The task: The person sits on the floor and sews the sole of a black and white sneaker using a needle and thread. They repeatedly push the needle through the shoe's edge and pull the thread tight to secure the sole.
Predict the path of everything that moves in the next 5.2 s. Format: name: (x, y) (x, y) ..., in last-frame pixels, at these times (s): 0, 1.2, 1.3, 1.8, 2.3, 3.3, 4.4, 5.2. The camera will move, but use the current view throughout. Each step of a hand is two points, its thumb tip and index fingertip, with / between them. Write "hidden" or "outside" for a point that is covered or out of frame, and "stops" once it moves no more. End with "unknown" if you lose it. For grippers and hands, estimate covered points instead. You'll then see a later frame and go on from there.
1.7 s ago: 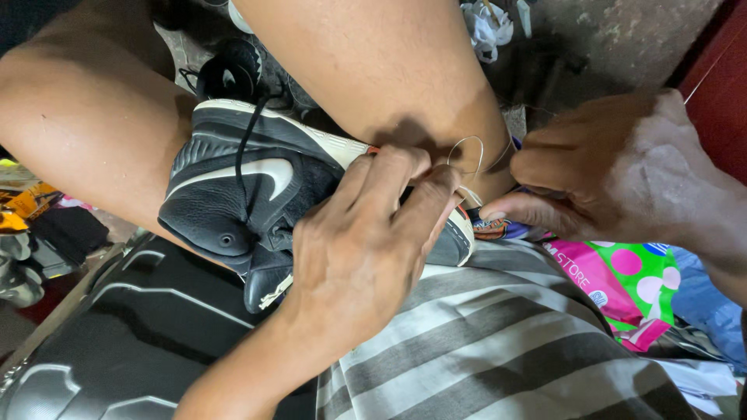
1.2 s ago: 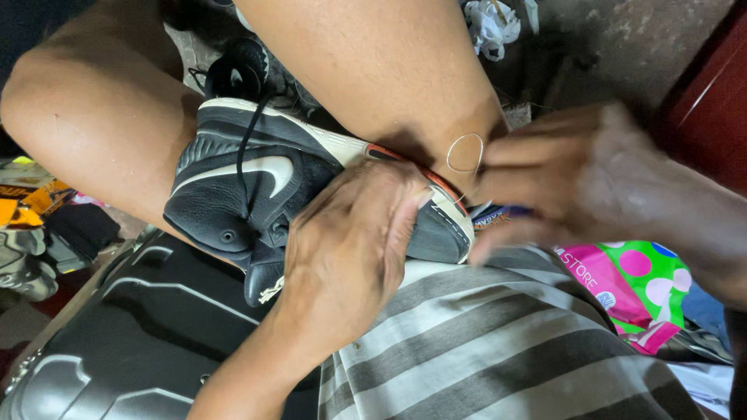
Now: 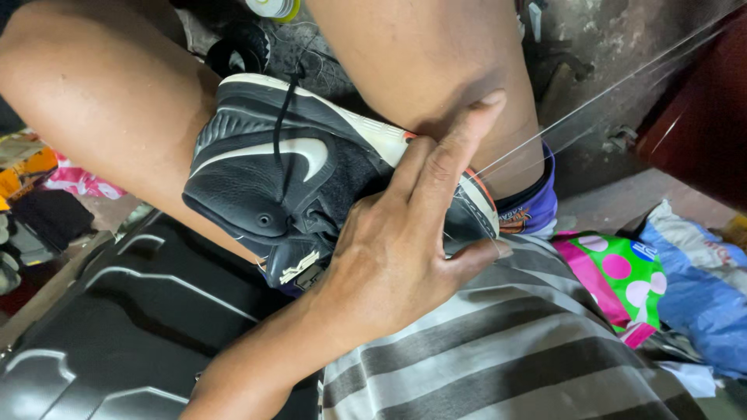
black and white sneaker: (327, 177) (343, 184) (339, 184) (350, 172) (348, 173) (338, 181) stops
wooden-handled stitching awl: hidden (512, 192) (509, 192) (509, 177) (507, 175) (503, 183) (588, 181) hidden
white sewing thread: (584, 107) (483, 177) (481, 177) (221, 237) (242, 224) (129, 217) (507, 188) (494, 167)
left hand: (497, 262)/(480, 103) (269, 254)/(259, 248) (263, 254)/(246, 265) (88, 267)/(69, 279) (225, 240)/(202, 278) outside (291, 233)/(279, 228) (271, 294)/(277, 220)
right hand: (643, 40)/(646, 8) (465, 247)/(474, 166) (458, 239)/(469, 167) (451, 209)/(460, 145) (453, 208)/(465, 142) (452, 223)/(460, 156) (531, 197)/(542, 201) (585, 123)/(533, 146)

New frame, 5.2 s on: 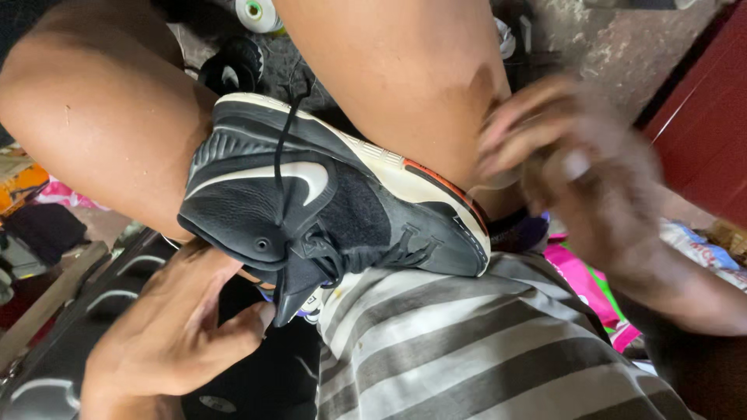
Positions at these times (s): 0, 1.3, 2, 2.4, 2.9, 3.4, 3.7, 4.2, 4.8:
black and white sneaker: (333, 198) (336, 205) (333, 200) (336, 199) (358, 186) (334, 197) stops
wooden-handled stitching awl: hidden hidden hidden (455, 208) (465, 190) (455, 201) (451, 205) stops
white sewing thread: (481, 190) (498, 169) (498, 169) (215, 258) (237, 256) (235, 296) (181, 244) (199, 242) (196, 244)
left hand: (269, 310)/(274, 238) (331, 306)/(327, 195) (353, 288)/(342, 191) (188, 273)/(190, 279) (237, 282)/(181, 231) (205, 282)/(229, 282) (285, 244)/(295, 218) (322, 234)/(326, 186) (331, 229)/(333, 175)
right hand: (563, 154)/(517, 170) (512, 246)/(472, 208) (486, 219)/(485, 211) (466, 213)/(479, 206) (476, 201)/(479, 188) (472, 210)/(479, 195) (475, 222)/(479, 207) (483, 225)/(486, 209) (504, 223)/(491, 219)

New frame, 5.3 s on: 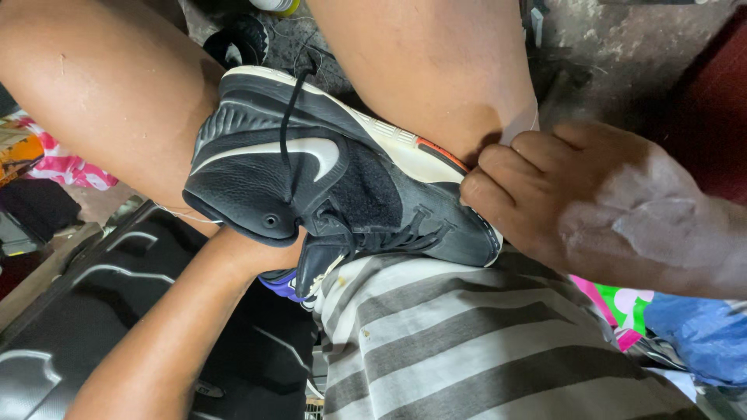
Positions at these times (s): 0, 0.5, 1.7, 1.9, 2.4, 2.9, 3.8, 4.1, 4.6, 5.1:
black and white sneaker: (341, 181) (342, 182) (333, 183) (330, 183) (322, 177) (331, 182) (333, 180) stops
wooden-handled stitching awl: (474, 189) (487, 182) (485, 192) (496, 187) hidden hidden (512, 177) (515, 173) (532, 154) (533, 153)
white sewing thread: (196, 217) (193, 217) (484, 171) (488, 178) (513, 184) (508, 182) (456, 178) (453, 182) (475, 177) (482, 172)
left hand: (337, 217)/(339, 161) (336, 220)/(334, 162) (466, 201)/(459, 179) (463, 200)/(457, 178) (455, 207)/(448, 171) (464, 214)/(466, 157) (447, 192)/(452, 172) (440, 197)/(440, 177) (475, 199)/(467, 161) (473, 189)/(473, 167)
right hand: (510, 208)/(502, 180) (491, 204)/(558, 174) (529, 190)/(527, 201) (529, 206)/(504, 181) (567, 193)/(556, 176) (559, 197)/(549, 171) (483, 192)/(472, 162) (483, 187)/(480, 171) (491, 175)/(496, 171) (495, 174)/(503, 164)

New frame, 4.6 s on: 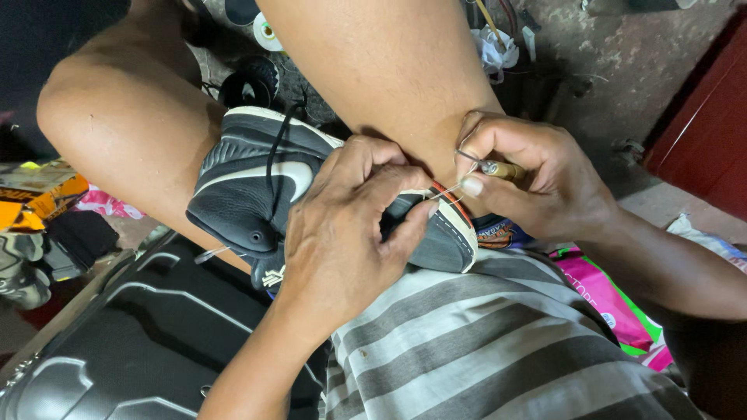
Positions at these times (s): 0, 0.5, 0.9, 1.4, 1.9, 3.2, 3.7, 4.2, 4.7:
black and white sneaker: (309, 201) (310, 199) (312, 201) (310, 197) (315, 201) (311, 207) (315, 204) (331, 199) (332, 203)
wooden-handled stitching awl: (490, 167) (490, 166) (490, 169) (513, 195) (483, 192) hidden hidden (489, 205) (477, 196)
white sewing thread: (446, 190) (451, 185) (453, 187) (461, 203) (426, 208) (597, 120) (468, 169) (441, 196) (200, 248)
left hand: (436, 210)/(425, 176) (430, 201)/(428, 181) (436, 199)/(429, 187) (413, 209)/(420, 167) (468, 254)/(429, 116) (471, 256)/(413, 97) (473, 247)/(410, 95) (219, 245)/(221, 231) (150, 241)/(130, 296)
right hand: (456, 188)/(460, 183) (458, 186)/(465, 177) (462, 190)/(468, 181) (488, 212)/(485, 196) (462, 215)/(458, 192) (641, 69)/(652, 32) (503, 226)/(485, 189) (457, 256)/(450, 171) (425, 231)/(428, 173)

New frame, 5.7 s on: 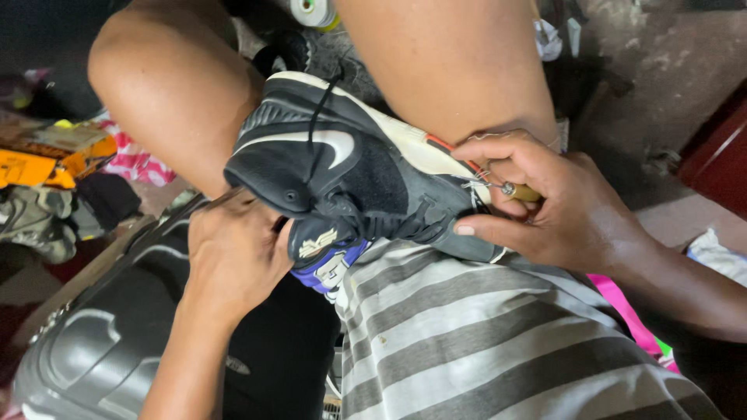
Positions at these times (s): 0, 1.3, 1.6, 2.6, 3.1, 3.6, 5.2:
wooden-handled stitching awl: (511, 189) (524, 197) (509, 199) (553, 186) (577, 178) (597, 133) hidden
white sewing thread: (479, 177) (482, 191) (479, 192) (491, 184) (515, 198) (528, 182) (510, 149)
left hand: (299, 219)/(284, 223) (308, 203)/(287, 220) (257, 208)/(239, 250) (313, 229)/(293, 230) (309, 233)/(291, 236) (286, 245)/(296, 226) (317, 228)/(335, 162)
right hand: (465, 229)/(461, 157) (462, 223)/(459, 169) (462, 223)/(460, 169) (525, 243)/(509, 125) (537, 209)/(545, 184) (576, 155)/(572, 173) unknown

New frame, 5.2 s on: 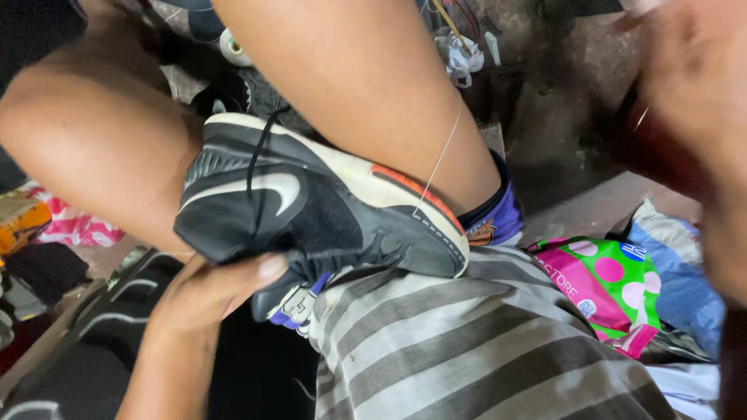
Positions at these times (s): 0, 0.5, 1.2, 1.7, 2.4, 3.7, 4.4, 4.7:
black and white sneaker: (319, 210) (306, 213) (297, 212) (304, 203) (316, 204) (266, 184) stops
left hand: (266, 266)/(278, 197) (282, 297)/(277, 211) (285, 290)/(270, 202) (285, 277)/(280, 191) (301, 277)/(311, 204) (303, 278)/(286, 216) (307, 274)/(289, 207) (310, 275)/(290, 197)

